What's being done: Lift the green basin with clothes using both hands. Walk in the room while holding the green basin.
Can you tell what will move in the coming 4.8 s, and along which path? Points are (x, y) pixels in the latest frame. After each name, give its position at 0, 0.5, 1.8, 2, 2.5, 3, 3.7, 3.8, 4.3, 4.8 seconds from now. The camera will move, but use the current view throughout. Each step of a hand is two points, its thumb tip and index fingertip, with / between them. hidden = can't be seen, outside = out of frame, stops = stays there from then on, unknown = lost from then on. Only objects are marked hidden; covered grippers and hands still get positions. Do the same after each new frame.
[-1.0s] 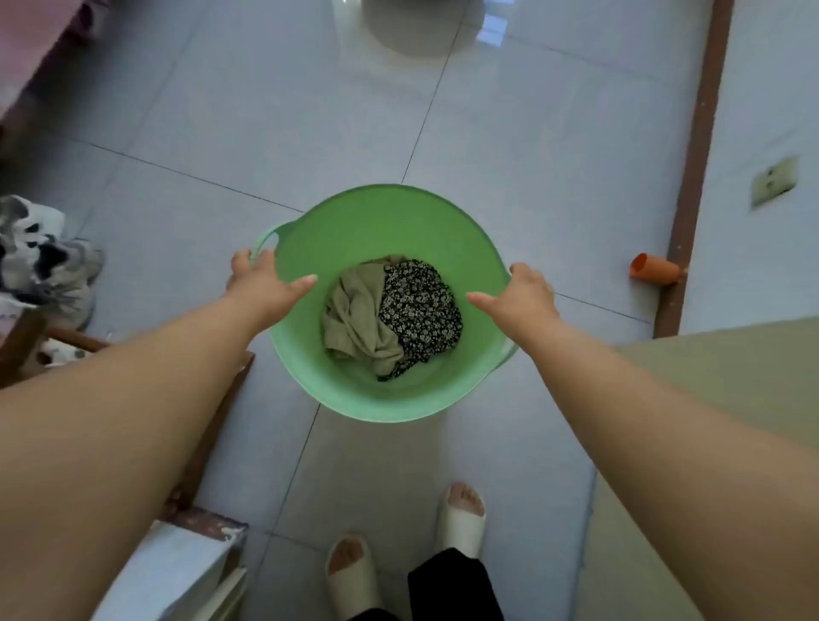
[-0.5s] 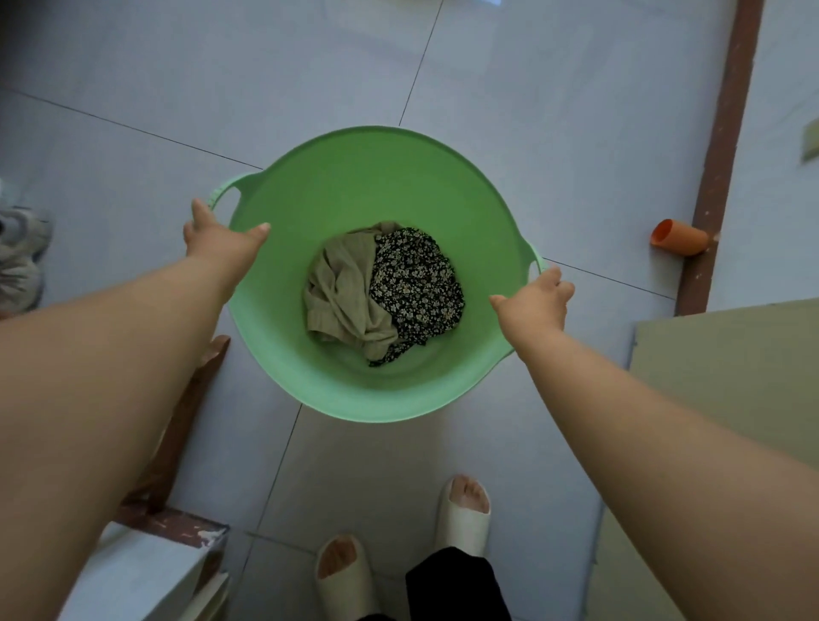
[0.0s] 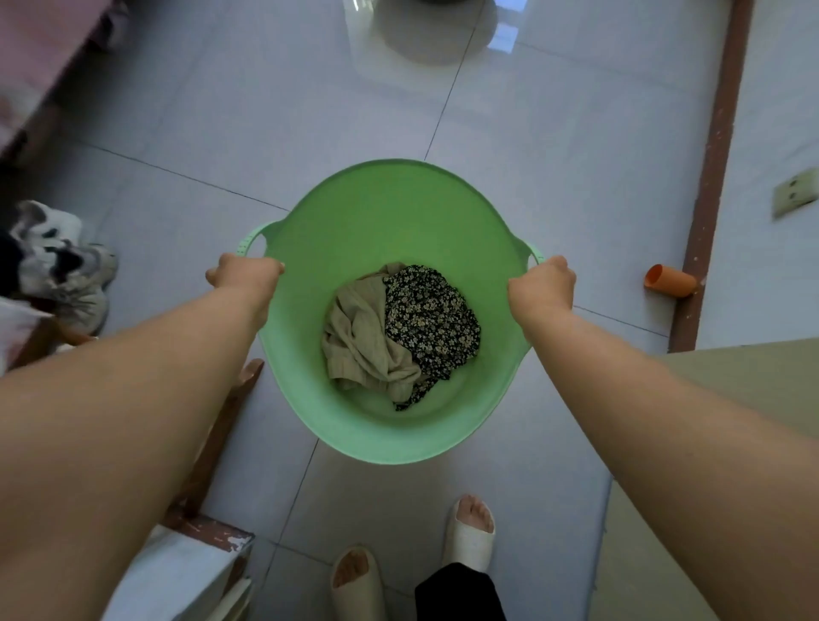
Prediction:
green plastic basin with clothes: (393, 311) (357, 97) hidden hidden outside outside outside outside outside outside
left hand: (278, 263)/(235, 265) outside unknown
right hand: (527, 287)/(545, 272) outside unknown

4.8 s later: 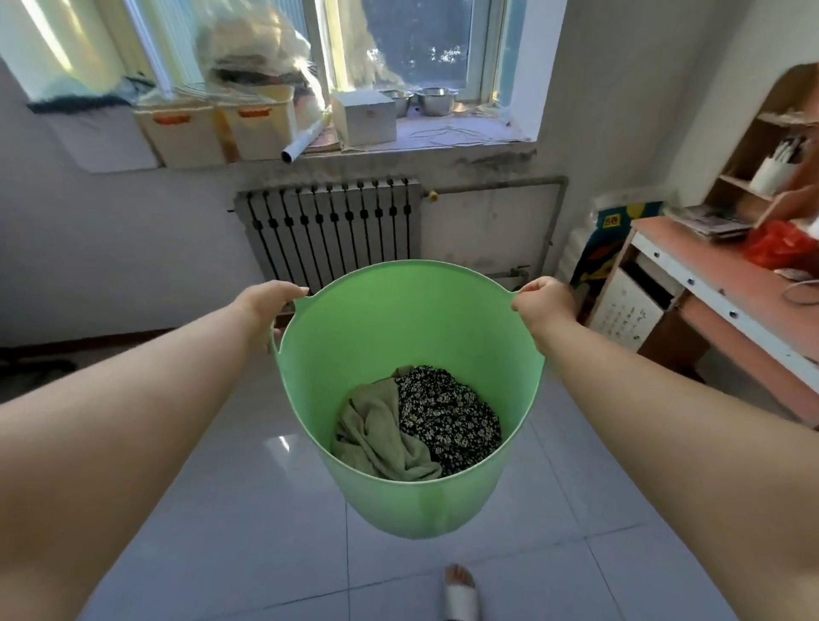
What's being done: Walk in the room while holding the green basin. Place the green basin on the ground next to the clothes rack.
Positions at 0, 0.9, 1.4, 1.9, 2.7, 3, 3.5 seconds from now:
green plastic basin with clothes: (409, 393) (195, 272) (96, 257) (38, 234) outside (4, 308) (39, 330)
left hand: (308, 292)/(302, 303) (66, 240)/(69, 257) outside outside outside outside outside
right hand: (519, 302)/(516, 296) (234, 198)/(232, 197) (133, 194)/(134, 196) (55, 181)/(57, 186) (11, 244)/(19, 244) (24, 277)/(32, 277) (56, 302)/(60, 299)

